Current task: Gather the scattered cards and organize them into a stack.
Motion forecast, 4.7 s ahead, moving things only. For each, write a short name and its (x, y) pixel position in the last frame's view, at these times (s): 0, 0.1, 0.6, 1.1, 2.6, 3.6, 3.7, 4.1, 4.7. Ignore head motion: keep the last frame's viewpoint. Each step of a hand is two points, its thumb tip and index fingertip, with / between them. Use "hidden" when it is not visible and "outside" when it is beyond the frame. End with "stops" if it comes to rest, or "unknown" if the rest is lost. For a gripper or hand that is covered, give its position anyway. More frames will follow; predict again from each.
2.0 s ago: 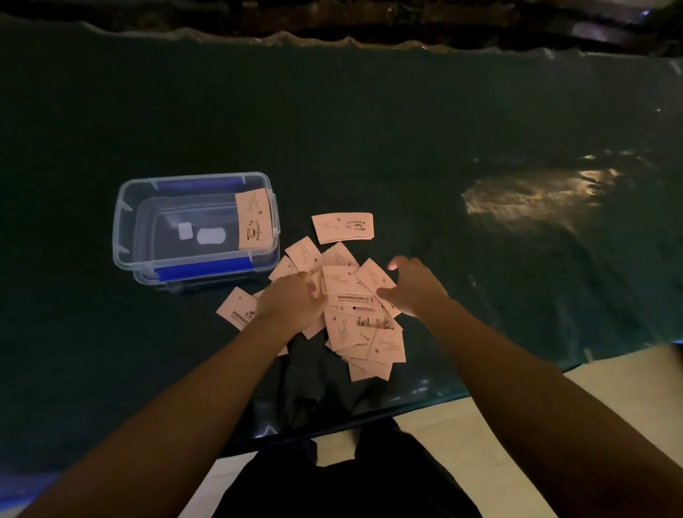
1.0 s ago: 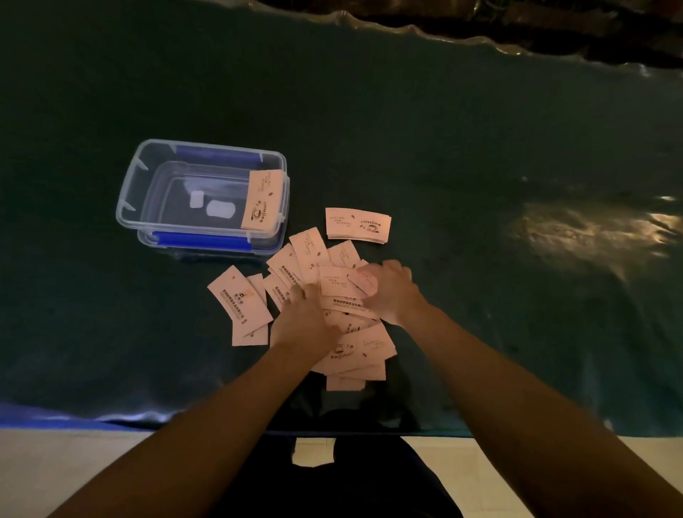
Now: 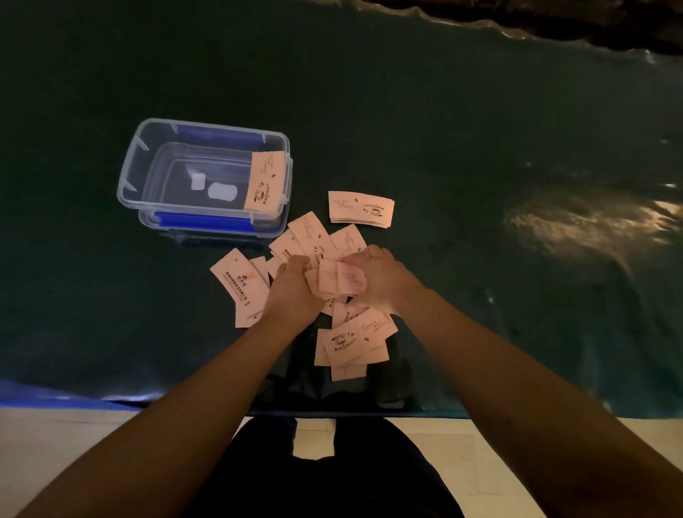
pink printed cards: (337, 279) (340, 279) (359, 280) (379, 281) (402, 265) (431, 314) (432, 324) (438, 322) (438, 325)
left hand: (325, 290)/(312, 264) (329, 288)/(316, 263) (341, 285)/(334, 265) (335, 288)/(333, 267) (370, 341)/(357, 307) (373, 356)/(357, 310) (370, 352)/(355, 310) (365, 345)/(345, 307) (346, 346)/(383, 305)
right hand: (347, 309)/(345, 256) (348, 305)/(346, 256) (374, 289)/(371, 265) (386, 280)/(385, 277) (405, 266)/(409, 257) (436, 317)/(432, 312) (438, 324)/(433, 318) (444, 323)/(442, 315) (443, 324)/(441, 317)

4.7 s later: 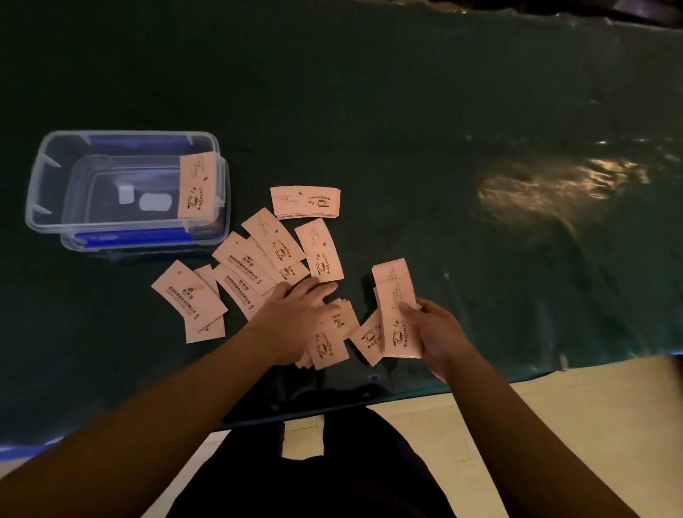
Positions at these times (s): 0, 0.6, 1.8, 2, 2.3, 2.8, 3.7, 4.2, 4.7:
pink printed cards: (396, 309) (387, 303) (325, 307) (324, 306) (320, 307) (344, 316) (315, 251) (318, 245) (284, 243)
left hand: (307, 343)/(340, 296) (339, 354)/(319, 306) (326, 317)/(305, 307) (324, 315)/(316, 308) (319, 314)/(316, 306) (326, 308)/(327, 317) (247, 258)/(225, 268) (246, 260)/(218, 266) (235, 273)/(231, 268)
right hand: (401, 307)/(399, 300) (392, 303)/(391, 298) (333, 302)/(339, 286) (326, 302)/(341, 283) (323, 306)/(327, 292) (348, 320)/(346, 309) (309, 255)/(326, 237) (315, 244)/(319, 234) (287, 241)/(286, 232)

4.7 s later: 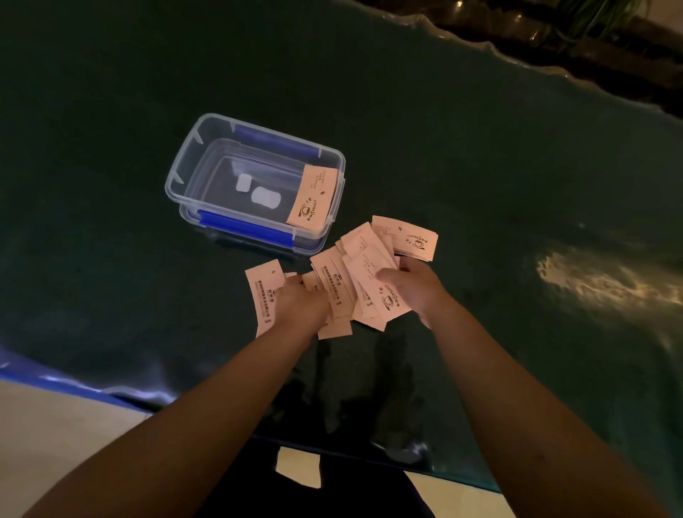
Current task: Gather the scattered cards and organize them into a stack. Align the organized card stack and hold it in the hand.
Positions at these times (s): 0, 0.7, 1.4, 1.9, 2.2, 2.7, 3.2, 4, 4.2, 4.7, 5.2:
pink printed cards: (371, 276) (342, 286) (336, 293) (336, 293) (338, 290) (334, 290) (360, 312) (430, 274) (436, 257) (412, 225) (405, 231)
left hand: (318, 289)/(313, 281) (327, 288)/(332, 290) (286, 290)/(277, 295) (323, 277)/(313, 271) (329, 283)/(301, 263) (327, 286)/(315, 267) (363, 297)/(359, 285) (432, 274)/(409, 254) (425, 256)/(409, 246) (401, 218)/(390, 216) (398, 220)/(383, 221)
right hand: (376, 275)/(377, 265) (337, 284)/(353, 276) (330, 289)/(346, 280) (352, 288)/(346, 293) (348, 287)/(345, 286) (329, 288)/(347, 269) (367, 313)/(362, 287) (454, 278)/(459, 265) (458, 261)/(464, 244) (427, 222)/(431, 222) (420, 227)/(428, 229)

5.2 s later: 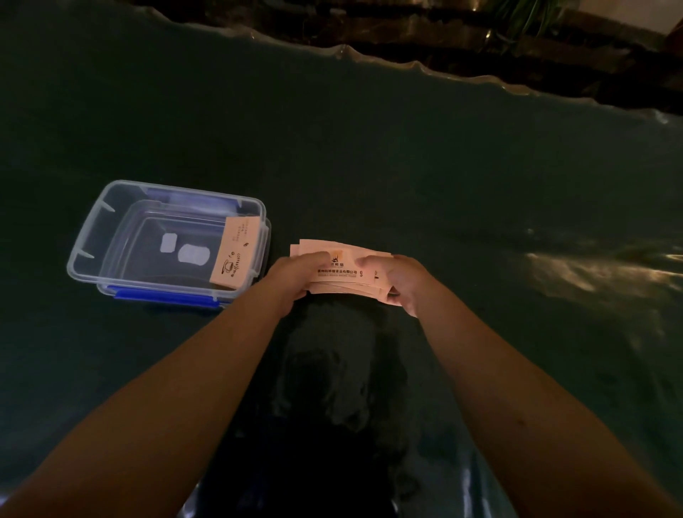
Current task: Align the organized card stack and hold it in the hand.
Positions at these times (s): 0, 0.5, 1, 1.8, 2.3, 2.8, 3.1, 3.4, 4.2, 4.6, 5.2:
pink printed cards: (341, 269) (340, 283) (340, 284) (344, 310) (337, 315) (336, 318) (332, 321) (331, 323) (321, 319) (335, 325) (338, 322)
left hand: (331, 260)/(318, 262) (325, 280)/(322, 273) (331, 281)/(327, 262) (349, 354)/(341, 283) (345, 358)/(325, 277) (347, 361)/(321, 278) (355, 367)/(318, 278) (353, 368)/(323, 281) (328, 357)/(332, 315) (318, 362)/(314, 300) (327, 359)/(307, 289)
right hand: (355, 264)/(367, 263) (352, 282)/(352, 281) (353, 306)/(348, 293) (325, 355)/(348, 292) (336, 359)/(344, 285) (331, 364)/(351, 285) (325, 364)/(344, 283) (325, 366)/(344, 286) (330, 361)/(349, 297) (345, 369)/(375, 293) (344, 356)/(384, 288)

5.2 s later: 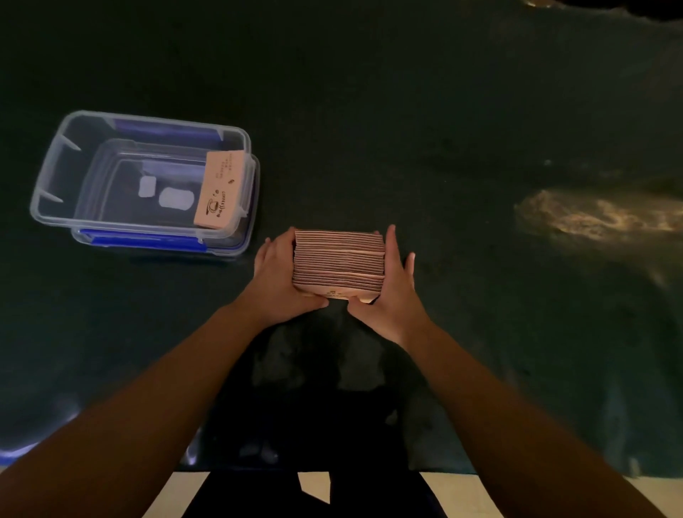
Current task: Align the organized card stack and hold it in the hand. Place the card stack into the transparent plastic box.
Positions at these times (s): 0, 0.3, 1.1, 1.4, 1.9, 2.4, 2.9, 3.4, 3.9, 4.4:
pink printed cards: (338, 264) (337, 268) (335, 265) (337, 266) (339, 265) (341, 266) (341, 271) (341, 276) (256, 208) (111, 111)
left hand: (328, 302)/(303, 230) (327, 304)/(306, 224) (313, 297)/(302, 223) (326, 287)/(302, 227) (332, 290)/(291, 218) (320, 296)/(304, 226) (325, 299)/(312, 244) (316, 309)/(316, 246) (259, 230)/(251, 192) (85, 107)/(124, 104)
right hand: (346, 298)/(388, 225) (348, 302)/(376, 228) (356, 298)/(373, 229) (357, 294)/(385, 224) (354, 295)/(388, 224) (356, 298)/(381, 224) (357, 298)/(371, 239) (360, 317)/(368, 260) (258, 281)/(273, 241) (99, 95)/(129, 116)

